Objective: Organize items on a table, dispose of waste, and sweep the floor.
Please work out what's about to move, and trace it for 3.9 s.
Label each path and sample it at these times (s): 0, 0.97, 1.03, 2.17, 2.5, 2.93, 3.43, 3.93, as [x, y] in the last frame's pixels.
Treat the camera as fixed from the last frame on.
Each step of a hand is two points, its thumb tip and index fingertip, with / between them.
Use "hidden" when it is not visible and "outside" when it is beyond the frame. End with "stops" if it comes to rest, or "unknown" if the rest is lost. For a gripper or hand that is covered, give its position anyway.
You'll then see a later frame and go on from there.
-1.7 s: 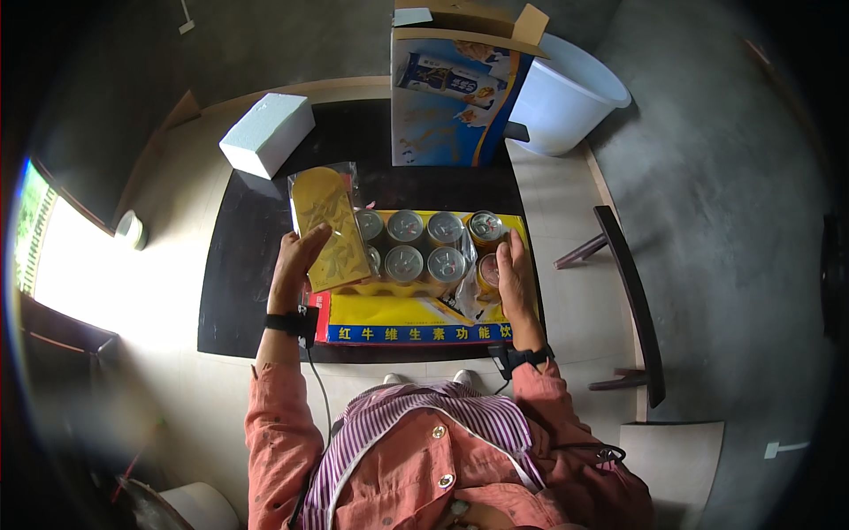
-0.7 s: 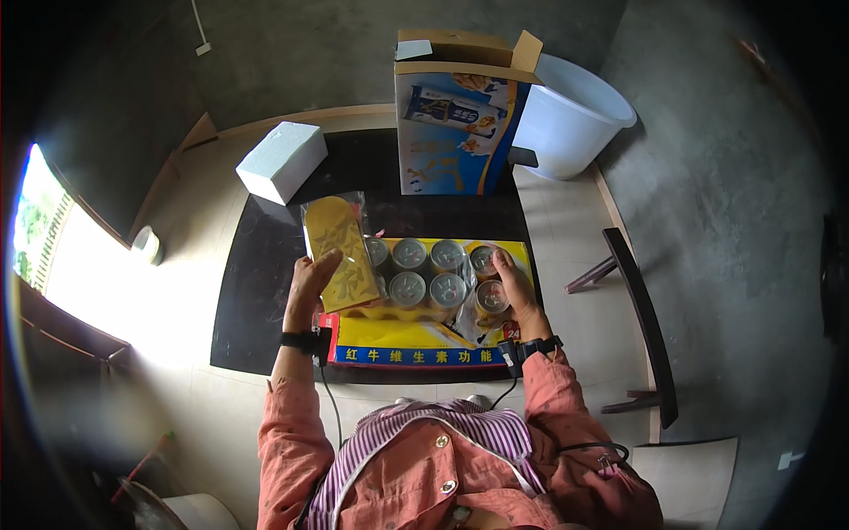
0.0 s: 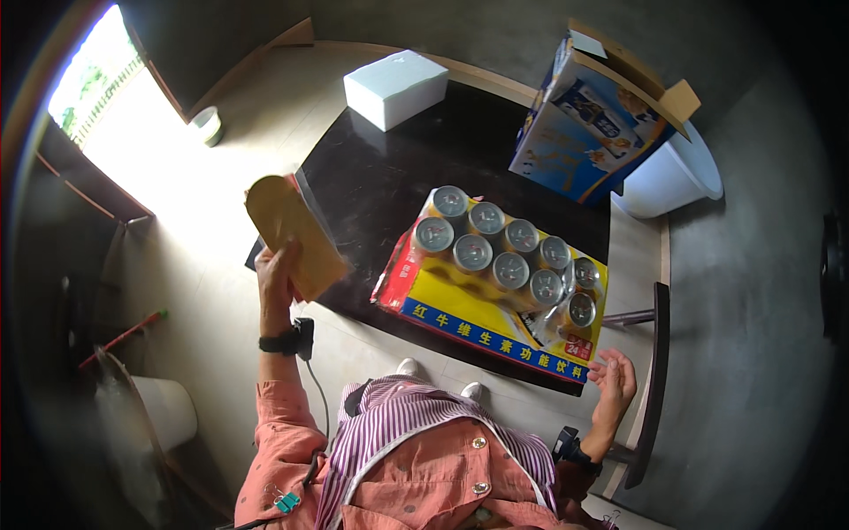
gold envelopes in clear plastic wrapper: [297, 237] [432, 297] [435, 296] [429, 298] [428, 302] [443, 296] [487, 286] [487, 286]
left hand: [292, 239]/[299, 238] [432, 320]/[446, 343] [434, 317]/[448, 342] [434, 312]/[446, 341] [431, 312]/[441, 340] [435, 312]/[455, 338] [293, 324]/[311, 336] [199, 285]/[212, 292]
right hand: [613, 359]/[610, 348] [492, 327]/[491, 317] [493, 329]/[496, 315] [484, 353]/[489, 343] [481, 355]/[485, 349] [490, 350]/[492, 345] [419, 339]/[418, 334] [281, 256]/[286, 249]

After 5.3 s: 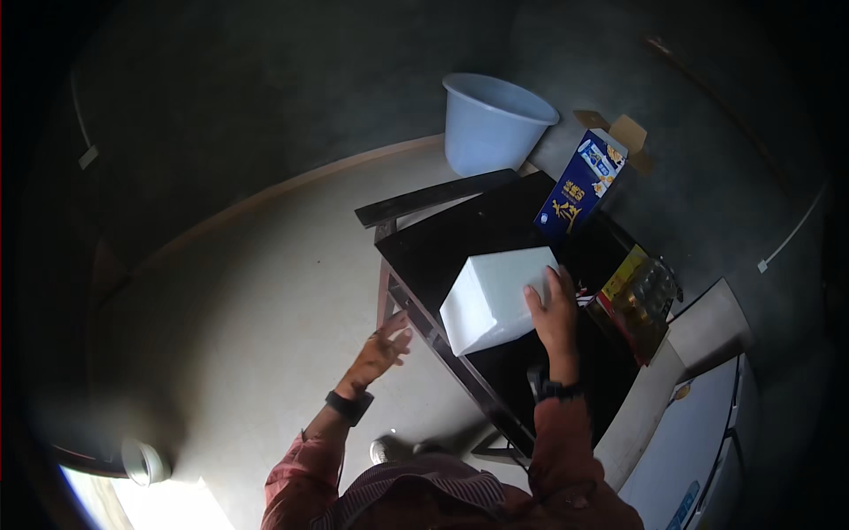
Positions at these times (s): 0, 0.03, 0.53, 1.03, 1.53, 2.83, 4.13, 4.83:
white foam box: [499, 298] [496, 300] [443, 255] [323, 167] [319, 147] [453, 121] [478, 95] [472, 106]
left hand: [410, 332]/[402, 313] [416, 327]/[409, 309] [359, 250]/[391, 254] [274, 200]/[281, 176] [285, 152]/[290, 141] [429, 101]/[438, 104] [468, 86]/[465, 86] [486, 122]/[497, 123]
right hand: [529, 291]/[552, 265] [532, 295]/[560, 270] [491, 293]/[508, 267] [360, 190]/[363, 191] [327, 156]/[345, 153] [446, 107]/[454, 125] [475, 99]/[478, 115] [449, 142]/[453, 152]

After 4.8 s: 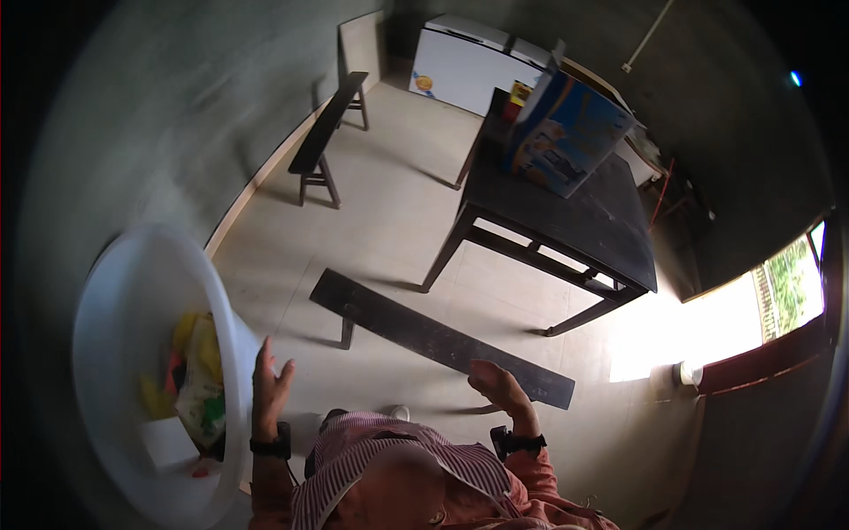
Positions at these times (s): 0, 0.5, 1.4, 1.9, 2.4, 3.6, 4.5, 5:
open blue cardboard carton: [566, 130] [566, 130] [581, 126] [580, 157] [581, 160] [569, 139] [581, 141] [564, 147]
left hand: [289, 364]/[265, 339] [371, 315]/[357, 290] [404, 288]/[395, 273] [435, 297]/[426, 280] [448, 296]/[442, 279] [435, 300]/[423, 286] [429, 292]/[421, 276] [434, 292]/[427, 276]
right hand: [468, 379]/[472, 361] [535, 276]/[539, 264] [580, 146]/[588, 144] [563, 187]/[574, 182] [563, 189]/[577, 181] [599, 137]/[610, 126] [603, 164]/[619, 154] [611, 155]/[622, 145]

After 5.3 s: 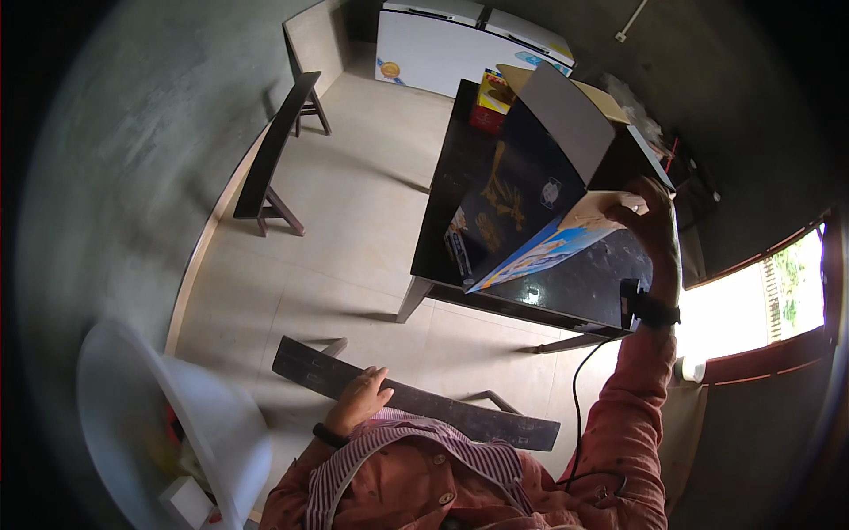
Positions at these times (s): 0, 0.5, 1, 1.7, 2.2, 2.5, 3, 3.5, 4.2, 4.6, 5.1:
open blue cardboard carton: [550, 192] [559, 194] [550, 212] stops
left hand: [391, 391]/[383, 370] [405, 392]/[401, 370] [415, 402]/[408, 380] [496, 459]/[505, 443] [562, 479]/[566, 465] [588, 465]/[589, 450] [641, 387]/[637, 374] [677, 312]/[673, 303] [660, 206]/[653, 199] [660, 179]/[654, 173] [652, 157]/[646, 154]
right hand: [609, 211]/[626, 195] [602, 204]/[620, 185] [560, 370]/[569, 361] outside outside [583, 512]/[583, 510] [621, 469]/[618, 470] [655, 404]/[654, 405] [675, 266]/[672, 267] [675, 272]/[675, 272] [661, 200]/[661, 201]

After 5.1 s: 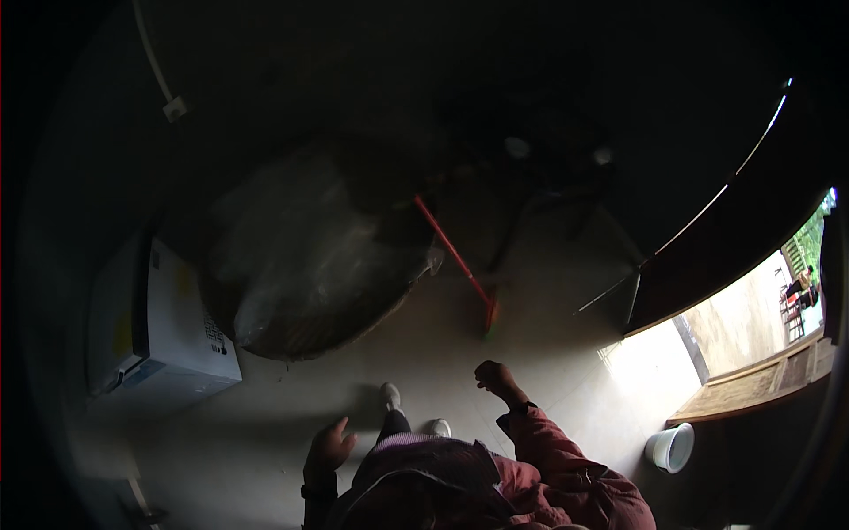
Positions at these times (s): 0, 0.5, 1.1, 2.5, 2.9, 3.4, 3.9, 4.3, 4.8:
rectangular wooden tray: hidden hidden hidden [561, 127] [550, 141] [548, 104] [522, 174] [520, 187] [538, 154]
left hand: [354, 433]/[344, 415] [351, 330]/[347, 312] [469, 288]/[464, 273] [548, 152]/[542, 152] [530, 166]/[524, 172] [525, 149]/[523, 152] [542, 297]/[519, 310] [534, 319]/[511, 332] [517, 223]/[513, 230]
right hand: [474, 383]/[477, 377] [522, 403]/[518, 405] [566, 381]/[562, 382] [614, 143]/[615, 144] [585, 139]/[586, 148] [588, 106]/[583, 113] [549, 132]/[550, 149] [547, 137]/[547, 155] [573, 145]/[571, 154]

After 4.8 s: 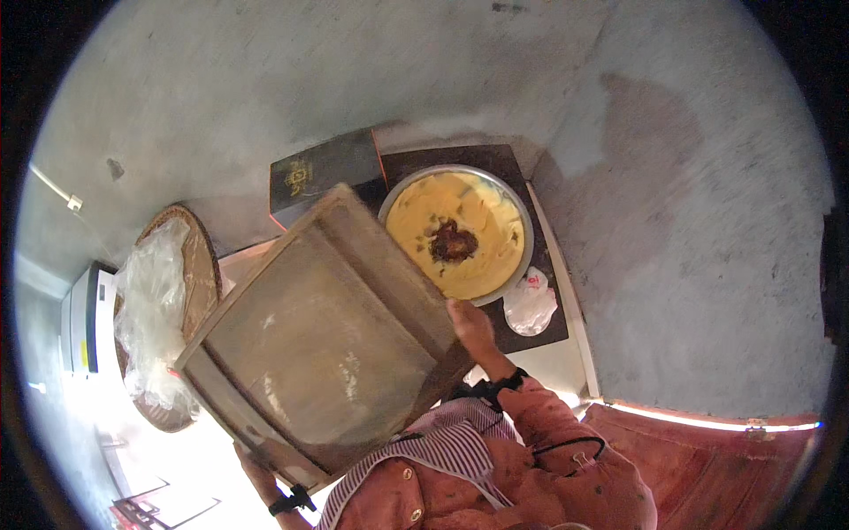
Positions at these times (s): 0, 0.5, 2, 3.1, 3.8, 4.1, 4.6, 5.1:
rectangular wooden tray: [325, 342] [455, 275] [454, 234] stops
small white bowl: [333, 285] [333, 285] [333, 285] [267, 358] [309, 460] [314, 452] [288, 411] [276, 376]
pair of metal scrapers with dark handles: [315, 356] [315, 356] [315, 356] [333, 368] [327, 369] [346, 366] [356, 368] [370, 402]
left hand: [232, 447]/[251, 437] [336, 330]/[353, 328] [362, 332]/[357, 327] [264, 368]/[266, 355] [307, 468]/[307, 453] [310, 460]/[309, 439] [277, 416]/[283, 393] [285, 393]/[281, 371]
right hand: [447, 307]/[453, 310] [589, 256]/[586, 276] [576, 213]/[577, 202] [367, 365]/[365, 354] [357, 369]/[357, 349] [375, 373]/[377, 342] [387, 375]/[388, 357] [415, 416]/[427, 395]

